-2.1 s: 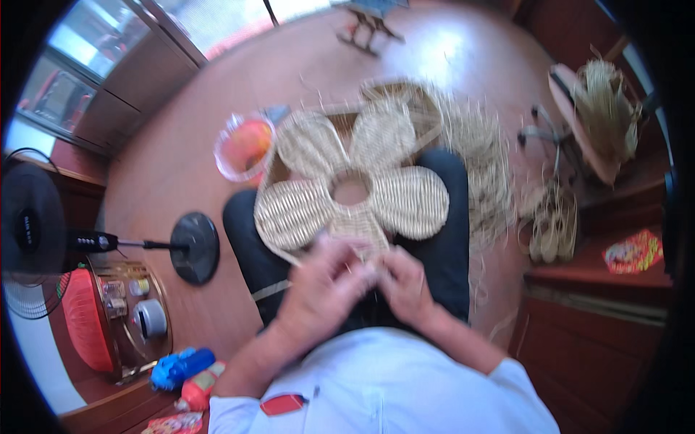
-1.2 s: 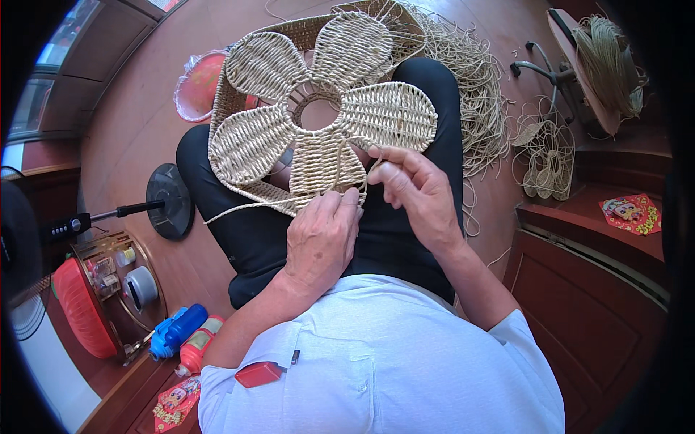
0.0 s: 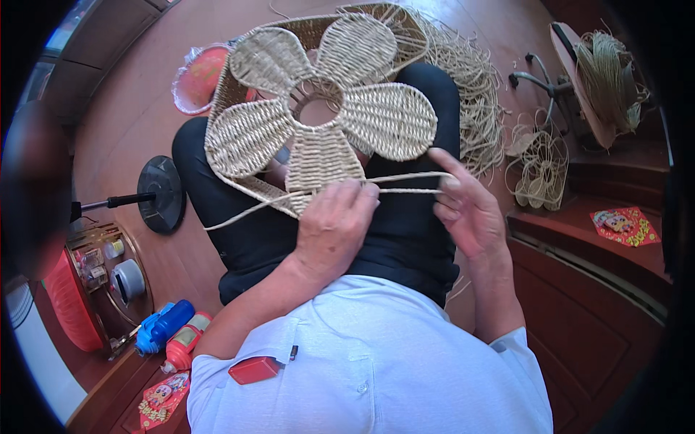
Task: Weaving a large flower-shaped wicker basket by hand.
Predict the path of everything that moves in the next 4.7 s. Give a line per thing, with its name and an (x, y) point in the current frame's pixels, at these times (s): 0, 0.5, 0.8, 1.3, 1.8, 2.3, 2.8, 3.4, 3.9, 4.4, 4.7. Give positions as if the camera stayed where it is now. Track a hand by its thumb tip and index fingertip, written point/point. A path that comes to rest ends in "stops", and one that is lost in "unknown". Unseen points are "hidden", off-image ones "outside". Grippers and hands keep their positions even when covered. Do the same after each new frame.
flower-shaped wicker basket: (317, 109) (333, 110) (322, 110) (323, 113) (323, 114) (319, 112) (322, 111) (318, 103) (317, 110) (317, 106) (319, 116)
twisted straw weaving cord: (418, 182) (513, 200) (443, 191) (416, 172) (418, 192) (412, 172) (466, 193) (435, 177) (412, 187) stops
left hand: (372, 204)/(372, 193) (374, 201)/(371, 198) (361, 193)/(352, 192) (350, 192)/(341, 191) (348, 195)/(343, 190) (374, 198)/(367, 190) (386, 199)/(385, 195) (346, 182)/(337, 182) (332, 194)/(326, 193) (334, 196)/(329, 192) (338, 200)/(332, 197)
right hand: (455, 182)/(438, 153) (589, 191)/(591, 192) (500, 190)/(492, 182) (360, 190)/(359, 177) (356, 188)/(359, 163) (395, 189)/(398, 175) (510, 177)/(511, 190) (500, 184)/(496, 183) (355, 185)/(356, 169) (346, 182)/(346, 155) (352, 194)/(340, 180)

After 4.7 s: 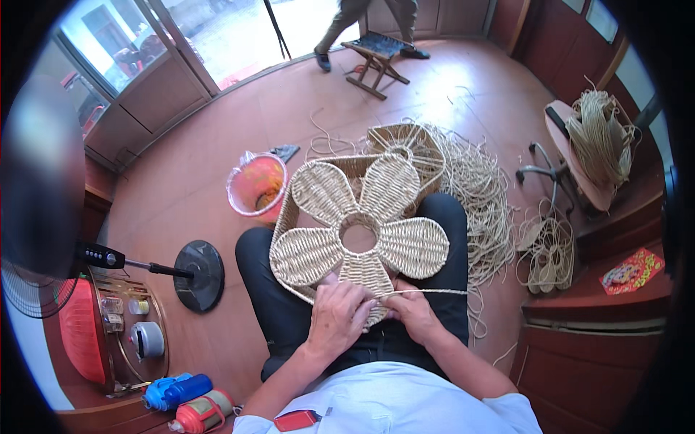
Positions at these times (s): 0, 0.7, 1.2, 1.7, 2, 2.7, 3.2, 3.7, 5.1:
twisted straw weaving cord: (429, 291) (420, 287) (430, 290) (426, 293) (362, 299) (416, 300) (426, 297) (423, 298) (284, 295)
left hand: (372, 303)/(367, 301) (347, 301)/(344, 297) (356, 302)/(352, 301) (354, 304)/(351, 301) (320, 297)/(322, 287) (285, 249)/(288, 238) (336, 299)/(330, 297) (331, 301)/(332, 296) (237, 279)/(238, 276)
right hand: (382, 299)/(372, 288) (382, 293)/(371, 294) (370, 300)/(368, 304) (381, 298)/(378, 282) (386, 313)/(395, 303) (356, 319)/(350, 304) (350, 320)/(352, 304) (348, 318)/(354, 307) (359, 313)/(358, 304)

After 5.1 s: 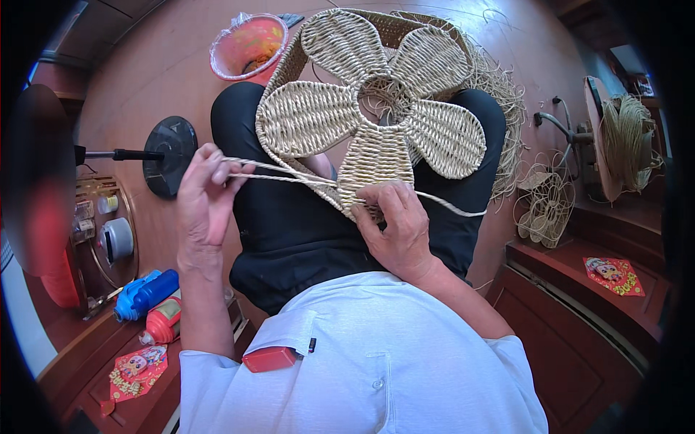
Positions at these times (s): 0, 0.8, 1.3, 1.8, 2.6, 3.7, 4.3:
twisted straw weaving cord: (271, 174) (150, 206) (283, 164) (293, 164) (294, 162) (143, 195) (292, 146)
left hand: (213, 152)/(215, 148) (35, 204)/(38, 226) (308, 200)/(316, 186) (323, 207)/(349, 184) (337, 195)/(343, 156) (30, 192)/(29, 189) (335, 205)/(348, 185)
right hand: (361, 208)/(365, 197) (313, 200)/(326, 196) (364, 186)/(380, 187) (373, 183)/(385, 182) (369, 195)/(373, 191) (332, 190)/(346, 188) (376, 185)/(390, 188)

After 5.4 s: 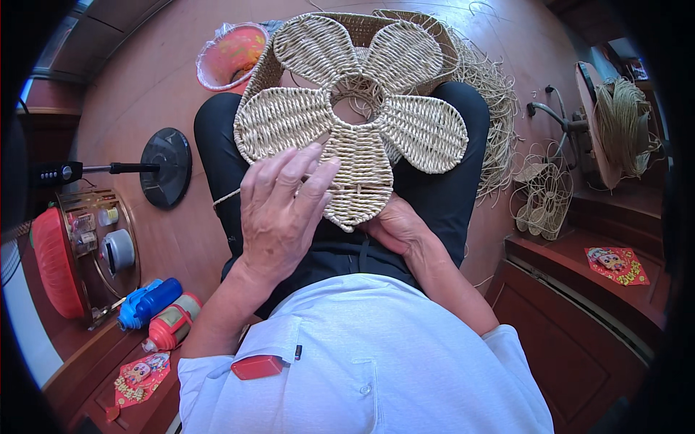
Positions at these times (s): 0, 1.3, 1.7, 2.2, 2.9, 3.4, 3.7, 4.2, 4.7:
twisted straw weaving cord: (230, 195) (245, 218) (247, 217) (259, 213) (256, 214) (359, 190) (431, 182) (510, 197) (512, 219)
left hand: (317, 186)/(330, 167) (337, 190)/(339, 184) (344, 192)/(344, 185) (347, 208)/(349, 200) (340, 202)/(342, 160) (320, 202)/(328, 193) (320, 201)/(324, 191) (332, 188)/(334, 175) (364, 209)/(363, 206)
right hand: (355, 189)/(341, 176) (353, 193)/(341, 175) (357, 192)/(344, 176) (375, 199)/(375, 192) (353, 206)/(348, 188) (387, 192)/(385, 207) (514, 157)/(506, 171) (610, 185)/(603, 197) (608, 205)/(599, 209)

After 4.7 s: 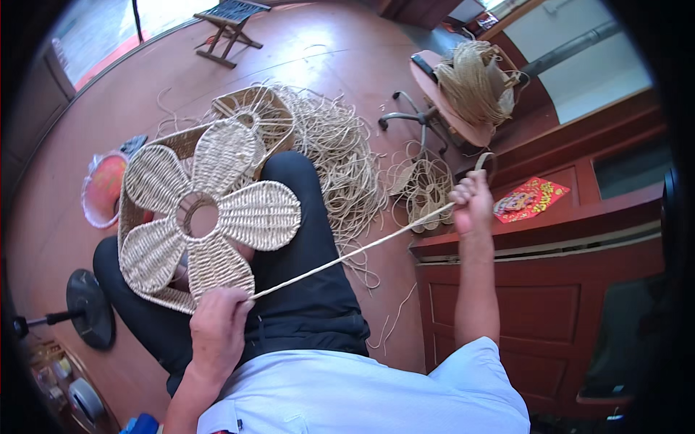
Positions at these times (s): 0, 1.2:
twisted straw weaving cord: (391, 235) (224, 345)
left hand: (240, 300)/(237, 298) (215, 303)/(223, 295)
right hand: (479, 167)/(471, 177) (270, 287)/(261, 284)

